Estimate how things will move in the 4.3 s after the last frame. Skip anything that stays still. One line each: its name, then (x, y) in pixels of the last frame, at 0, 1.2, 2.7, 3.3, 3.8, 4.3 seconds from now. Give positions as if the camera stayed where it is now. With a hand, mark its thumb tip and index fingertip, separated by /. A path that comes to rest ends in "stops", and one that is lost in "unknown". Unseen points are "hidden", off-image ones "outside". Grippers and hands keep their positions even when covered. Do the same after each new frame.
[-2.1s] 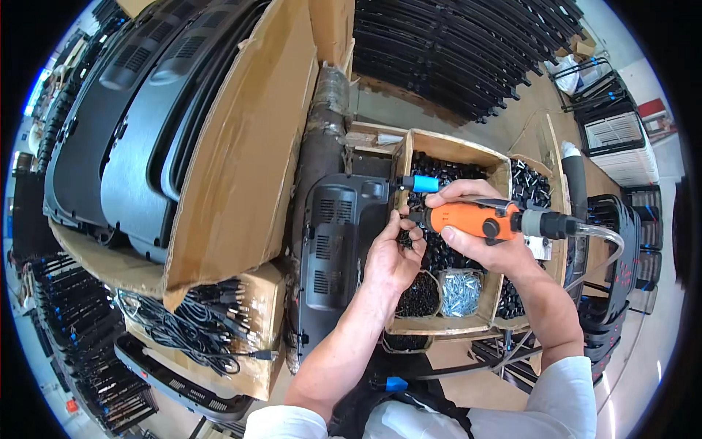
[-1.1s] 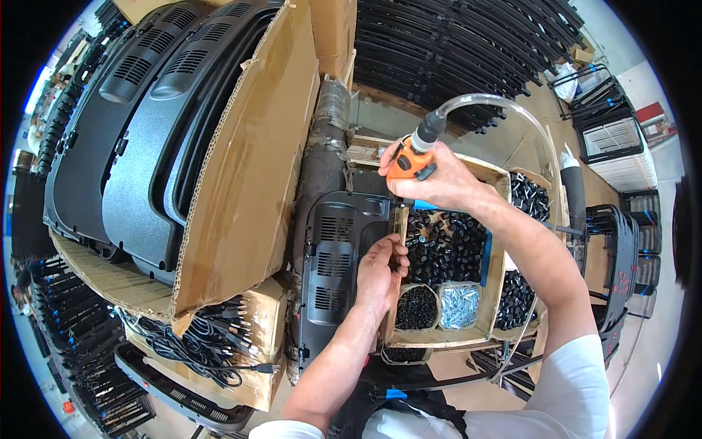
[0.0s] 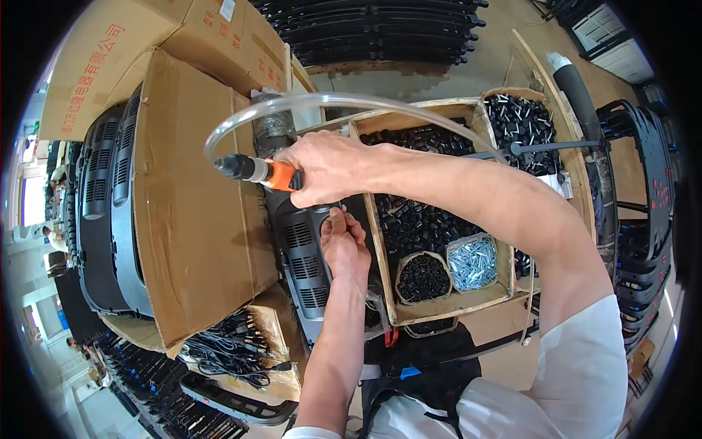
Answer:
orange pneumatic screwdriver with clear hose: (281, 176) (270, 167) (302, 165) (338, 156) stops
handful of small black screws: hidden hidden (346, 250) (379, 266) (375, 264) (379, 257)
left hand: (333, 207)/(344, 209) (318, 220)/(326, 216) (328, 231)/(339, 230) (366, 248)/(376, 238) (361, 245)/(372, 236) (362, 237)/(377, 232)
right hand: (306, 197)/(298, 180) (313, 189)/(294, 178) (330, 186)/(315, 172) stops

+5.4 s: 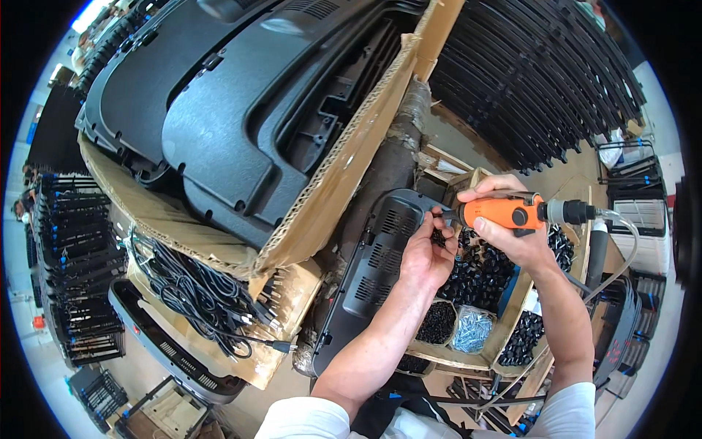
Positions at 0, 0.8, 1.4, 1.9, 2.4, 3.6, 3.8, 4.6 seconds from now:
orange pneumatic screwdriver with clear hose: (505, 212) (485, 178) (458, 177) (455, 167) hidden (473, 153) stops
left hand: (422, 210)/(435, 211) (411, 246)/(418, 238) (396, 171)/(406, 163) (398, 180)/(407, 170) (495, 126)/(466, 124) (507, 146)/(483, 144) (508, 147)/(484, 146) (509, 153)/(486, 148)
right hand: (477, 223)/(480, 192) (455, 187)/(457, 159) (435, 193)/(434, 175) (433, 187)/(430, 170) (422, 176)/(425, 155) (425, 184)/(433, 158) stops

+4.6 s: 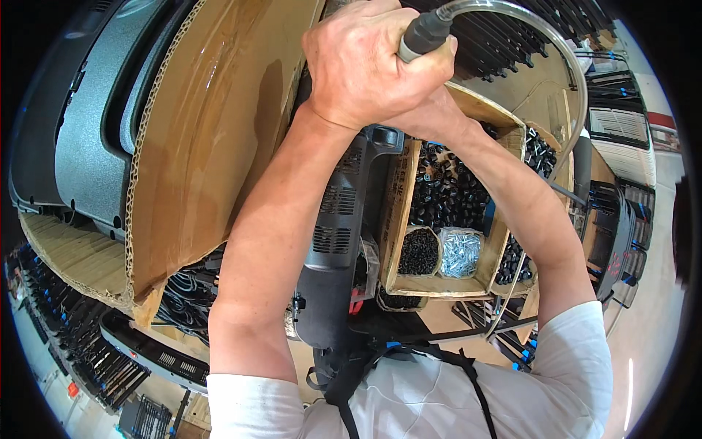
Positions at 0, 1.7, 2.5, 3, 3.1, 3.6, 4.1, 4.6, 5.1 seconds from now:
orange pneumatic screwdriver with clear hose: (406, 55) (330, 96) (275, 101) (285, 118) (280, 121) (306, 120) (309, 125) (455, 120) (486, 130)
handful of small black screws: hidden hidden hidden hidden hidden (342, 272) (357, 262) (374, 216) (390, 171)
left hand: (455, 41)/(418, 40) (293, 199)/(289, 186) (293, 97)/(262, 78) (309, 124)/(274, 101) (297, 134)/(264, 110) (324, 251)/(337, 244) (347, 230)/(362, 234) (371, 197)/(383, 191) (366, 140)/(382, 147)
right hand: (358, 109)/(363, 74) (308, 146)/(293, 105) (284, 143)/(281, 111) (288, 166)/(294, 129) (281, 171)/(289, 135) (294, 162)/(296, 138) (300, 161)/(295, 141) (409, 144)/(395, 90) (451, 143)/(450, 100)

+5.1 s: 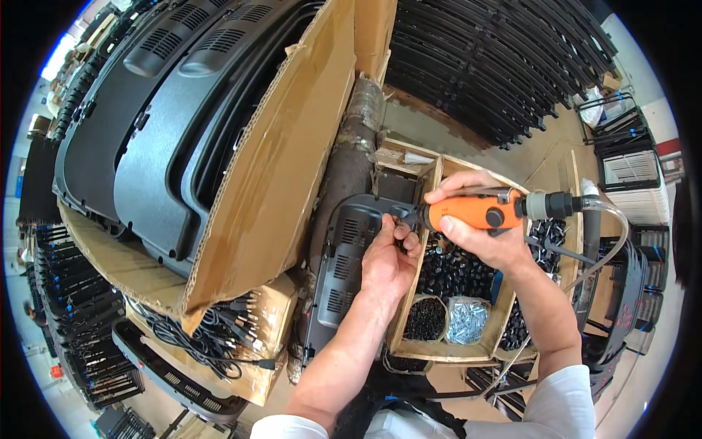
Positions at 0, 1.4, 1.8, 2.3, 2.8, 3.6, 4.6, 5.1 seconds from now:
orange pneumatic screwdriver with clear hose: (476, 211) (416, 151) (396, 116) (393, 138) (398, 147) (394, 146) (393, 136) (393, 142)
handful of small black screws: (400, 245) hidden hidden hidden hidden (375, 321) (394, 338) (374, 326)
left hand: (382, 216)/(394, 223) (341, 222)/(349, 207) (387, 126)/(361, 118) (412, 127)/(389, 130) (424, 137)/(397, 134) (370, 297)/(384, 300) (393, 319)/(404, 321) (374, 307)/(386, 304)
right hand: (445, 223)/(447, 185) (389, 174)/(386, 150) (377, 152)/(375, 137) (373, 178)/(378, 154) (376, 184)/(383, 162) (373, 178)/(374, 165) (369, 166)/(375, 157) (370, 173)/(375, 159)

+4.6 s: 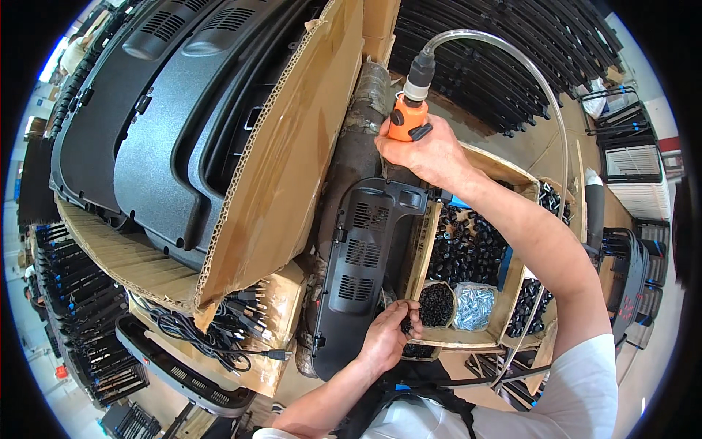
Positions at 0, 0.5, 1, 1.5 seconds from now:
orange pneumatic screwdriver with clear hose: (407, 121) (407, 127) (388, 110) (391, 113)
handful of small black screws: (406, 325) (386, 312) hidden hidden
left hand: (404, 305)/(415, 308) (386, 293)/(398, 291) (418, 141)/(376, 152) (391, 136)/(399, 159)
right hand: (383, 150)/(388, 141) (384, 157)/(389, 144) (381, 141)/(381, 124) (378, 147)/(382, 125)

